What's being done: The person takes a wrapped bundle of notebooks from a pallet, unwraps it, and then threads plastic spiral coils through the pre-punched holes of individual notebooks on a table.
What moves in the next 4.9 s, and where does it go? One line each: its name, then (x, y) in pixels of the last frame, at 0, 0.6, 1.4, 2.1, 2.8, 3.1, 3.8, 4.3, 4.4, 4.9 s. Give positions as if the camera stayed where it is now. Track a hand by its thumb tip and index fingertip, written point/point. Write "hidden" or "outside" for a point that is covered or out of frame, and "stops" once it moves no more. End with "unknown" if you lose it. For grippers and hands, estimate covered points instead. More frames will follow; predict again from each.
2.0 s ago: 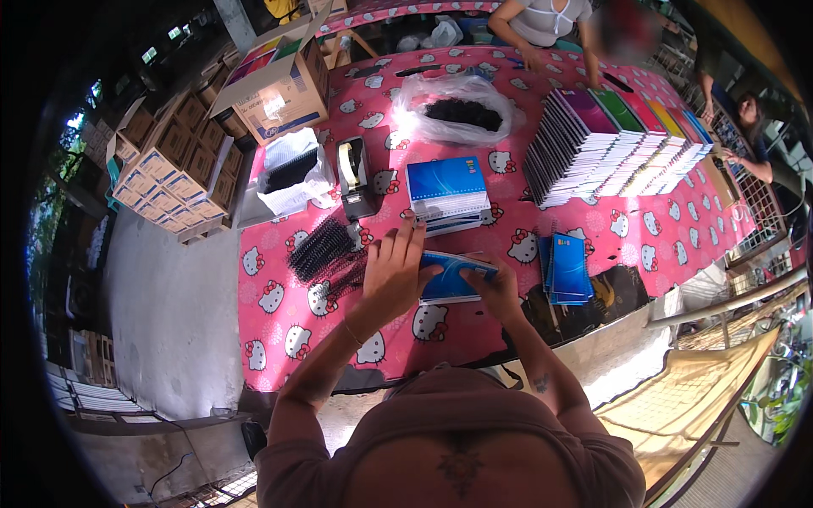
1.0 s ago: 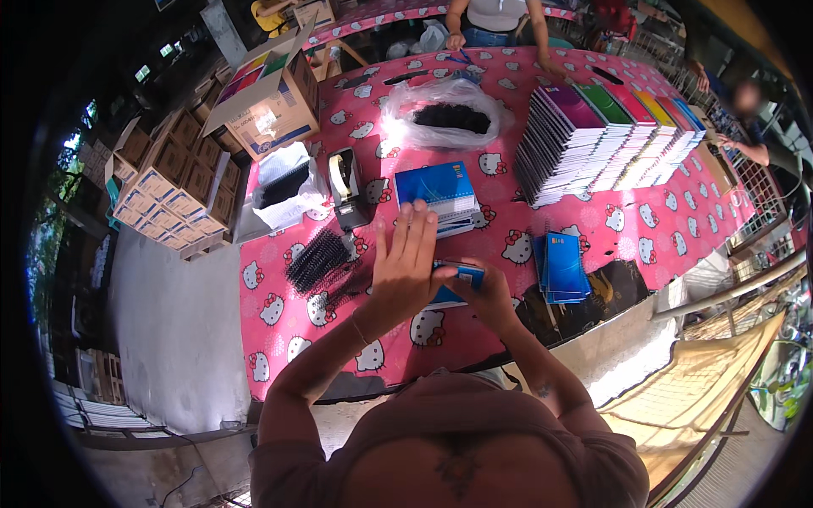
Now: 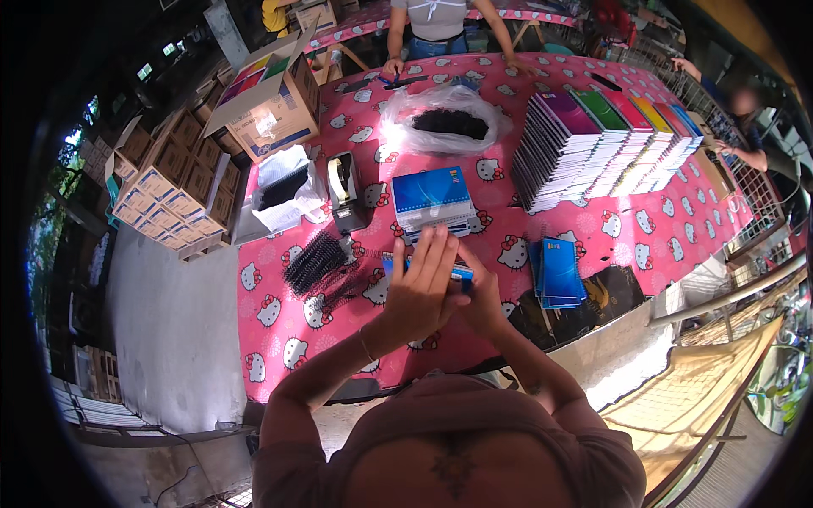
blue notebook: (429, 274) (438, 281) (447, 282) (558, 263) stops
black spiral coil: hidden hidden hidden hidden hidden (344, 288) (371, 282) (373, 276) (375, 274) (376, 264)
left hand: (468, 310)/(449, 255) (457, 283)/(454, 271) (457, 293)/(458, 282) (436, 314)/(443, 301) (376, 291)/(375, 270) (376, 284)/(374, 277) (403, 277)/(403, 261) (404, 277)/(409, 270) (406, 276)/(410, 266) (417, 281)/(412, 256)
right hand: (444, 282)/(451, 237) (445, 286)/(462, 235) (472, 288)/(469, 283) (544, 289)/(554, 253) (456, 290)/(458, 279) (457, 285)/(453, 272) stops

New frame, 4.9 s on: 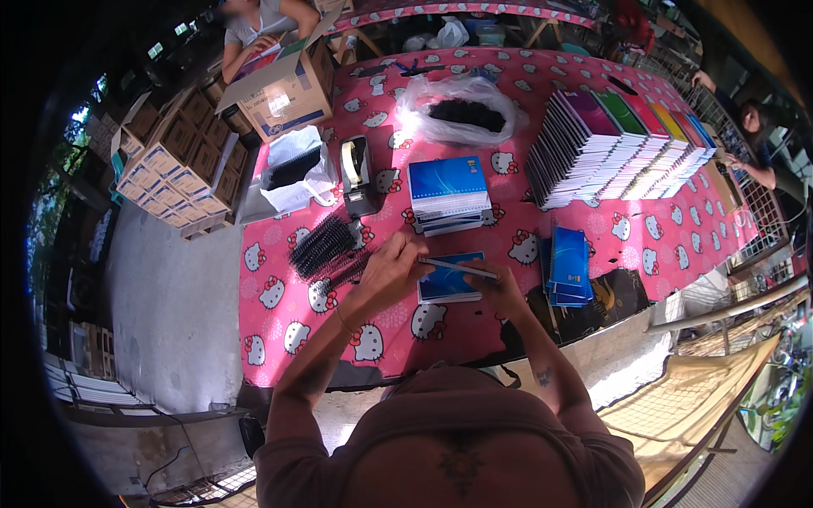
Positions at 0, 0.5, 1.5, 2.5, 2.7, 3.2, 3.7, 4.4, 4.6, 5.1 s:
blue notebook: (457, 268) (460, 268) (459, 261) (457, 272) (455, 269) (459, 270) (575, 257) stops
blue notebook: (447, 178) (447, 178) (447, 178) (447, 178) (447, 178) (447, 178) (447, 178) (448, 181) (461, 258) (454, 274)
black spiral coil: (389, 249) (423, 243) (451, 246) (474, 265) (478, 269) hidden hidden hidden hidden hidden
left hand: (429, 270)/(425, 244) (458, 304)/(438, 256) (480, 314)/(474, 261) (468, 272)/(468, 261) (468, 274)/(470, 263) (471, 278)/(472, 266) (444, 209)/(450, 192) (431, 179)/(437, 165) (443, 244)/(458, 228) (429, 272)/(434, 249)
right hand: (466, 280)/(460, 265) (468, 273)/(465, 256) (467, 277)/(464, 256) (474, 276)/(472, 256) (493, 275)/(488, 263) (486, 273)/(486, 262) (571, 254)/(585, 236) (472, 219)/(499, 182) (478, 256)/(494, 217) (466, 281)/(469, 264)

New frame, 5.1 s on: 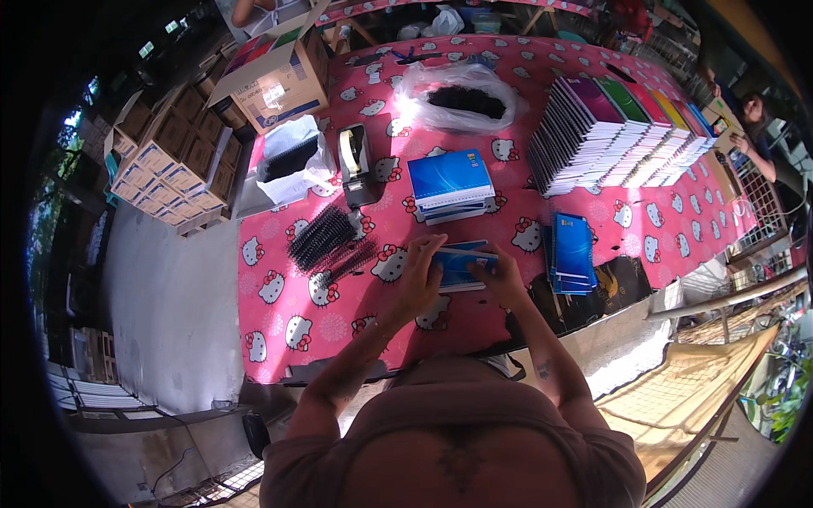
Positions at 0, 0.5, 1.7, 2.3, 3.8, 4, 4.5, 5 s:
black spiral coil: hidden (343, 262) (392, 244) (425, 240) (446, 246) (435, 239) (462, 252) (469, 253)
left hand: (434, 261)/(438, 237) (368, 253)/(364, 247) (427, 255)/(425, 244) (450, 264)/(424, 218) (457, 282)/(439, 237) (464, 297)/(448, 248) (474, 288)/(452, 227) (467, 262)/(466, 232)

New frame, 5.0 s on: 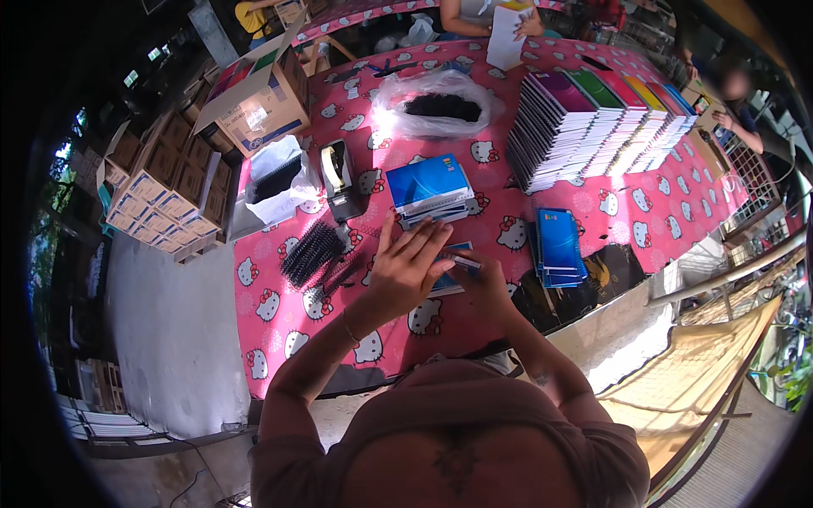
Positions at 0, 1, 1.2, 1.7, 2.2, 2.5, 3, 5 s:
blue notebook: (442, 259) (438, 261) (432, 266) (438, 265) (443, 262) (521, 243) (558, 236) (558, 236)
blue notebook: (427, 180) (427, 180) (427, 180) (427, 180) (427, 180) (427, 180) (429, 178) (443, 264)
black spiral coil: (448, 255) (453, 259) (428, 255) (458, 263) (511, 246) (545, 234) hidden hidden
left hand: (448, 264)/(444, 235) (466, 286)/(450, 241) (461, 293)/(450, 255) (455, 269)/(456, 255) (450, 269)/(452, 254) (451, 224)/(453, 208) (425, 201)/(428, 187) (391, 266)/(391, 251)
right hand: (447, 270)/(444, 256) (447, 273)/(444, 253) (447, 274)/(445, 257) (464, 270)/(461, 255) (466, 260)/(471, 246) (522, 244)/(529, 224) (529, 240)/(519, 227) (456, 267)/(452, 255)

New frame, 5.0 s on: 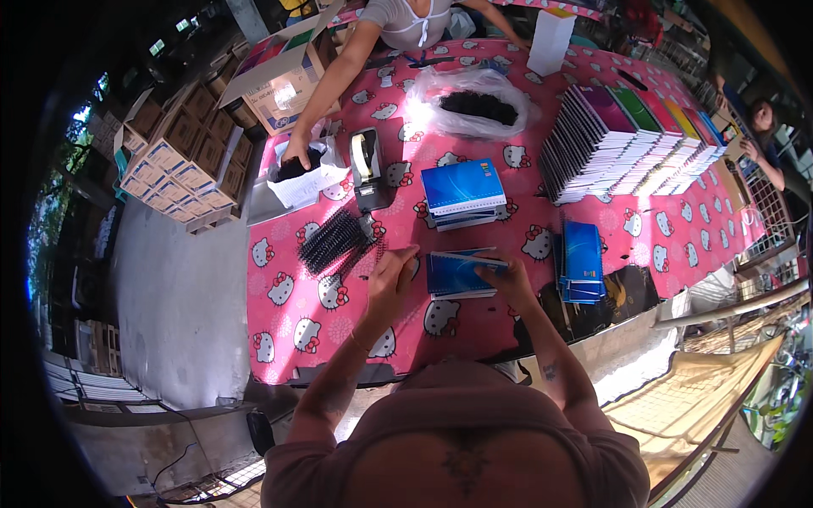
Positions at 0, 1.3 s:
black spiral coil: (384, 264) (407, 252)

